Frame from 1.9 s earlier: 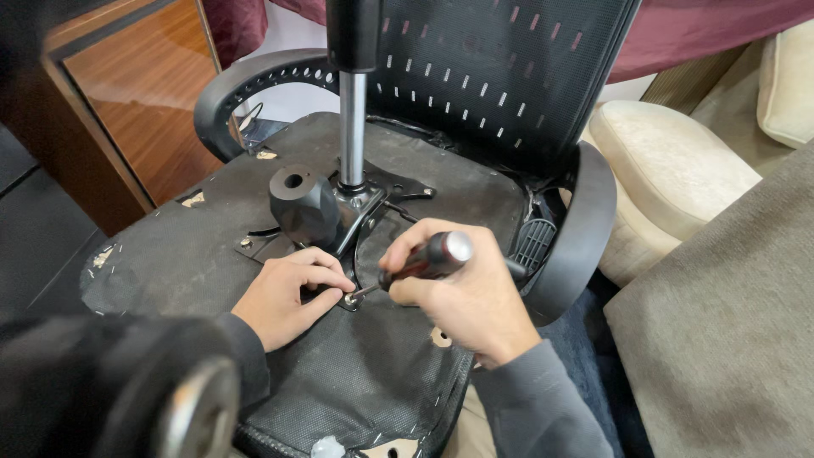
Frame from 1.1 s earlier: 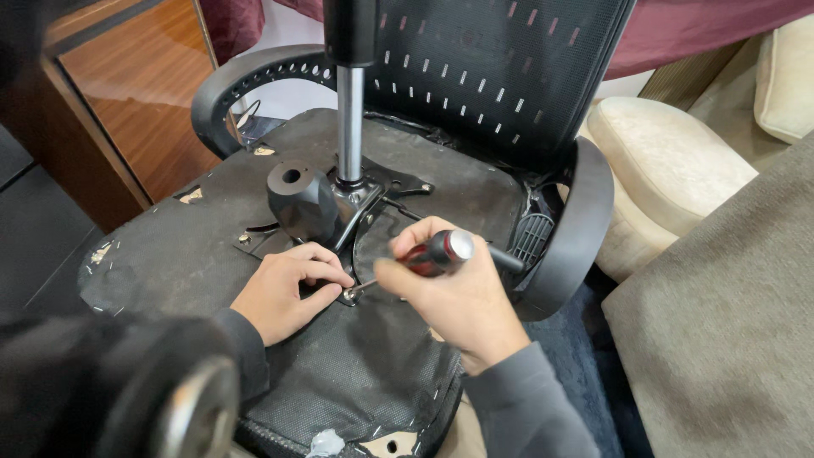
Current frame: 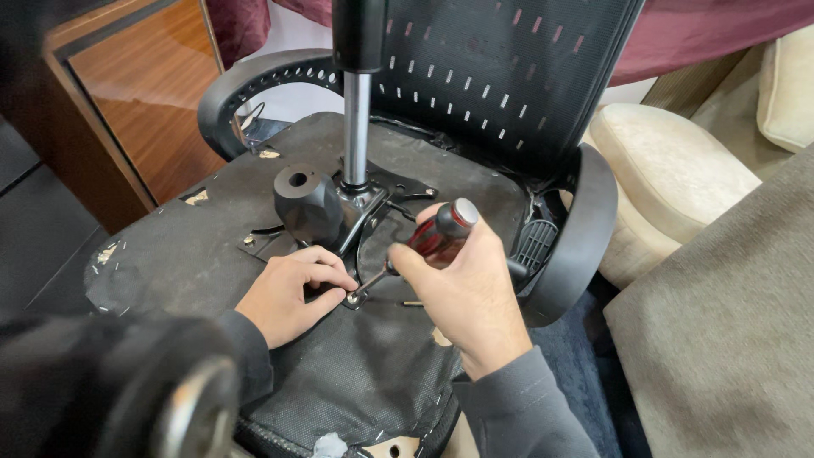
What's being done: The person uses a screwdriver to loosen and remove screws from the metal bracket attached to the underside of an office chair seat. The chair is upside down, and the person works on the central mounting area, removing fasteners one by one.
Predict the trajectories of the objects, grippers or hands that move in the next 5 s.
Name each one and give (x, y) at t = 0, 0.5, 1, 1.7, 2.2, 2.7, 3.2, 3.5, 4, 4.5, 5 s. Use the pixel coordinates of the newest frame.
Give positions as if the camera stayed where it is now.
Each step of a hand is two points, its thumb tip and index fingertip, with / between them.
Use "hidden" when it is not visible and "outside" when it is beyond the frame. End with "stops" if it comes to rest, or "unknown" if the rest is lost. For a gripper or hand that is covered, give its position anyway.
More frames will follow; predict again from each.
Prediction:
red and black screwdriver: (426, 240) (417, 242) (424, 251) (420, 247) (412, 249) (426, 252) (425, 274) (422, 271) (429, 269) (436, 274) (436, 257)
left hand: (344, 294)/(352, 285) (344, 294)/(353, 287) (342, 293)/(352, 285) (342, 293)/(354, 285) (346, 296)/(351, 289) (344, 292)/(351, 286) (342, 297)/(350, 285) (300, 242)/(275, 228) (330, 282)/(303, 221) (343, 294)/(295, 212) (330, 279)/(324, 259)
right hand: (396, 255)/(418, 232) (387, 263)/(403, 236) (393, 259)/(410, 249) (385, 261)/(401, 247) (379, 257)/(404, 248) (386, 261)/(415, 257) (401, 299)/(399, 269) (381, 293)/(386, 270) (386, 281)/(412, 277) (407, 298)/(406, 275) (406, 277)/(423, 253)

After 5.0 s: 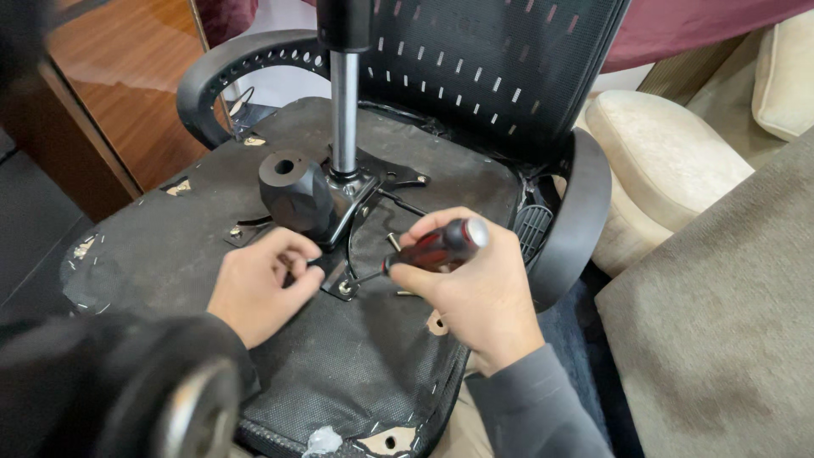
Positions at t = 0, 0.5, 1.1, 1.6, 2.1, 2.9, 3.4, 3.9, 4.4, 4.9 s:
red and black screwdriver: (426, 252) (421, 244) (409, 243) (407, 241) (412, 243) (410, 241) (439, 232) (429, 254) (419, 251) (421, 248)
left hand: (317, 275)/(311, 254) (334, 300)/(345, 280) (336, 299)/(345, 282) (336, 298)/(344, 279) (335, 298)/(344, 280) (334, 300)/(346, 279) (335, 301)/(340, 284) (335, 299)/(335, 289) (332, 299)/(339, 281) (331, 299)/(338, 282)
right hand: (396, 273)/(413, 247) (393, 259)/(402, 233) (376, 263)/(389, 237) (366, 264)/(385, 242) (381, 260)/(399, 243) (369, 262)/(384, 240) (399, 234)/(414, 230) (389, 252)/(402, 250) (381, 249)/(397, 246) (383, 246)/(400, 246)

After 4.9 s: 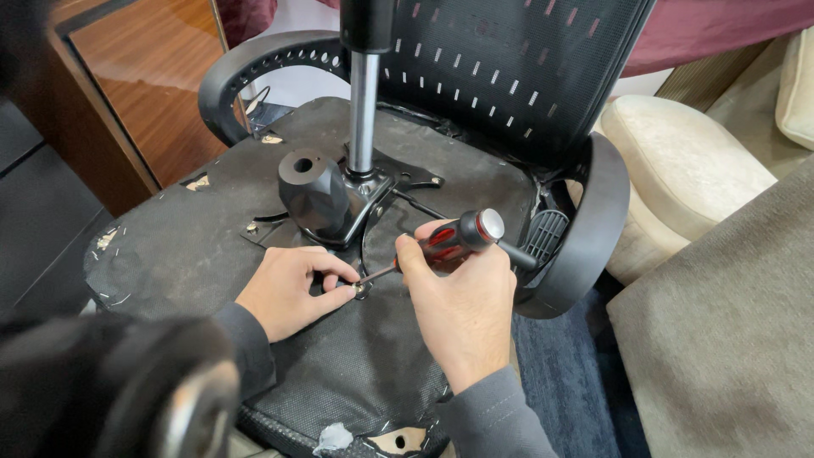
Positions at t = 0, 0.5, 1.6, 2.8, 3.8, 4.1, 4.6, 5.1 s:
right hand: (403, 241)/(419, 241) (393, 247)/(414, 222) (413, 252)/(431, 242) (409, 244)/(431, 247) (407, 260)/(426, 219) (416, 255)/(428, 219) (424, 256)/(437, 220) (406, 253)/(428, 239)

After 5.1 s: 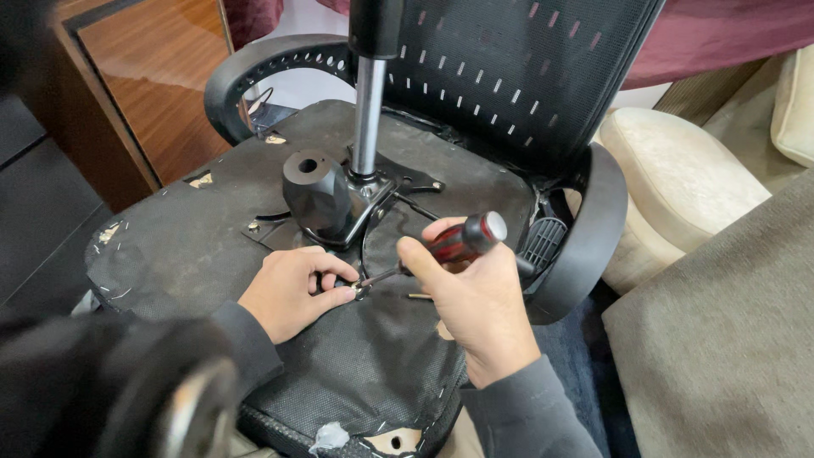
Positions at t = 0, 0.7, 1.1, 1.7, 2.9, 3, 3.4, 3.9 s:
red and black screwdriver: (445, 248) (452, 244) (459, 249) (476, 249) (520, 258) (520, 258) (510, 262) (529, 264)
short silver screw: (356, 288) (357, 286) (362, 288) (379, 284) (419, 275) stops
left hand: (346, 297)/(354, 276) (352, 296)/(356, 276) (358, 291)/(356, 282) (374, 287)/(373, 289) (377, 385)/(397, 310) (385, 368)/(404, 291) (408, 334)/(417, 288) (321, 280)/(316, 259)
right hand: (408, 255)/(429, 242) (419, 244)/(436, 236) (425, 250)/(441, 238) (441, 249)/(457, 236) (487, 246)/(500, 238) (484, 246)/(497, 238) (478, 254)/(491, 243) (490, 249)/(510, 252)

